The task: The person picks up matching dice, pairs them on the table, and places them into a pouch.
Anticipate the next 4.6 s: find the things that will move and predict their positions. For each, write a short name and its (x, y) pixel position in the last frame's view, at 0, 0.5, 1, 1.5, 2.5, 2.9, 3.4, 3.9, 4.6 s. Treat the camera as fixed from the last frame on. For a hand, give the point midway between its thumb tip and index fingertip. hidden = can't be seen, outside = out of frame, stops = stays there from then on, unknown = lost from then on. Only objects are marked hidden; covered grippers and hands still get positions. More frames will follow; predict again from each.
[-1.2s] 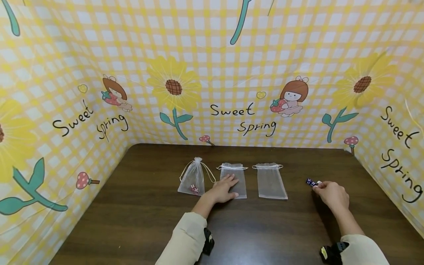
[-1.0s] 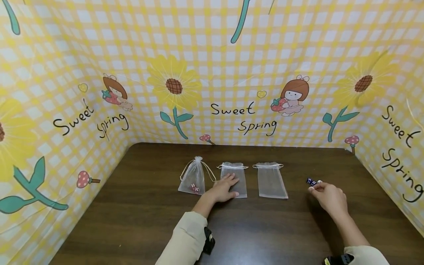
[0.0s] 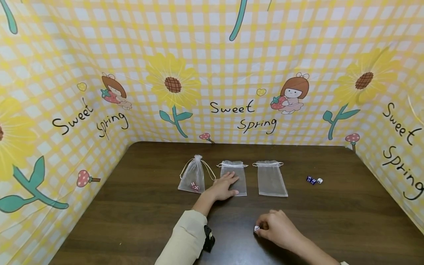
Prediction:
white die: (319, 180) (319, 180) (319, 180) (319, 180) (319, 180) (319, 181) (316, 179) (289, 203) (267, 229)
right hand: (248, 228) (246, 234) (251, 223) (274, 187) (311, 178) (311, 179) (308, 178) (282, 203) (260, 228)

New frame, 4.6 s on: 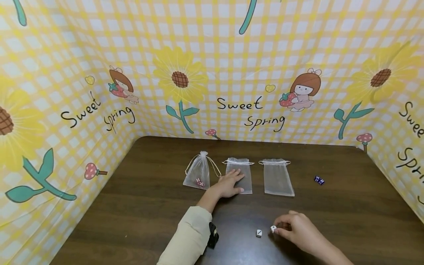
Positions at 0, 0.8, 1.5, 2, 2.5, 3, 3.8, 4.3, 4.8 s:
sheer white drawstring pouch: (239, 176) (239, 176) (239, 176) (236, 176) (236, 169) (245, 172) (258, 190) (260, 197) (266, 193)
right hand: (266, 227) (258, 230) (265, 217) (265, 210) (264, 202) (264, 192) (266, 188) (264, 193) (272, 192)

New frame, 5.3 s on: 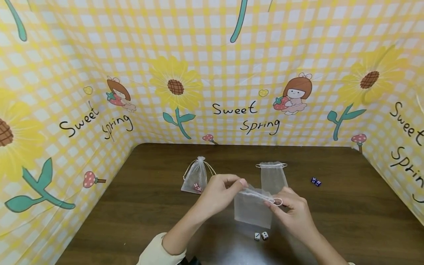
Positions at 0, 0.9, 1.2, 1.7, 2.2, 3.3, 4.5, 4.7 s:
white die: (265, 236) (265, 236) (265, 236) (264, 236) (266, 231) (273, 177) (245, 214) (248, 211)
sheer white drawstring pouch: (254, 207) (249, 197) (247, 195) (249, 197) (250, 197) (250, 209) (244, 201) (246, 200)
left hand: (239, 183) (235, 181) (233, 180) (235, 181) (235, 182) (241, 193) (236, 185) (237, 183)
right hand: (257, 202) (258, 203) (258, 212) (255, 229) (257, 229) (266, 178) (266, 186) (265, 194)

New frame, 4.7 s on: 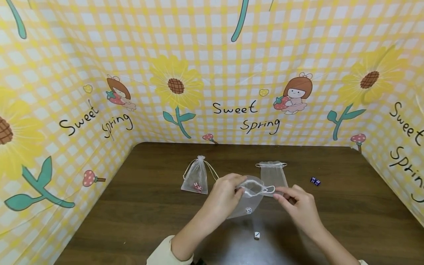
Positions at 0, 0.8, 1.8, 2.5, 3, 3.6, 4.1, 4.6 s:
white die: (256, 236) (257, 236) (279, 178) (266, 175) (259, 191) (251, 211) (257, 210) (267, 210)
white die: (248, 211) (243, 210) (245, 213) (247, 217) (246, 216) (247, 214) (253, 214) (263, 214)
sheer white drawstring pouch: (246, 199) (243, 197) (247, 201) (249, 204) (248, 204) (250, 201) (251, 202) (257, 201)
right hand: (265, 193) (248, 233) (271, 178) (260, 176) (250, 186) (266, 181) (264, 190) (274, 182)

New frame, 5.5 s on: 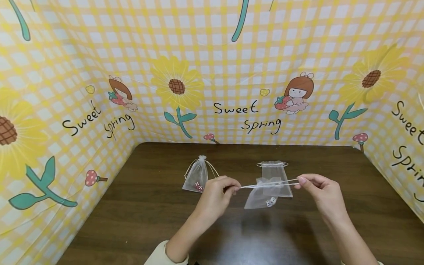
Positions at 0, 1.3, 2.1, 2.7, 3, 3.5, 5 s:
white die: (274, 200) (265, 196) (244, 192) (243, 188) stops
white die: (269, 203) (260, 198) (240, 194) (241, 192) stops
sheer white drawstring pouch: (264, 194) (256, 188) (235, 183) (234, 179) stops
left hand: (232, 187) (217, 179) (199, 176) (210, 166) (213, 172) (214, 174) (276, 172)
right hand: (289, 177) (293, 172) (260, 166) (244, 170) (239, 175) (240, 176) (310, 170)

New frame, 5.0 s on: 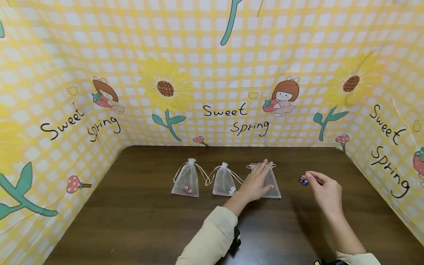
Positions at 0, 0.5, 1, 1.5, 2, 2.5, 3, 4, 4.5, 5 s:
blue die: (305, 183) (305, 183) (305, 183) (305, 183) (307, 184) (291, 200) (272, 230) (273, 236) stops
left hand: (265, 173) (262, 183) unknown
right hand: (297, 171) (300, 172) (302, 176) (298, 182) (300, 184) (283, 200) (265, 228) (282, 188) (295, 177) (292, 179)

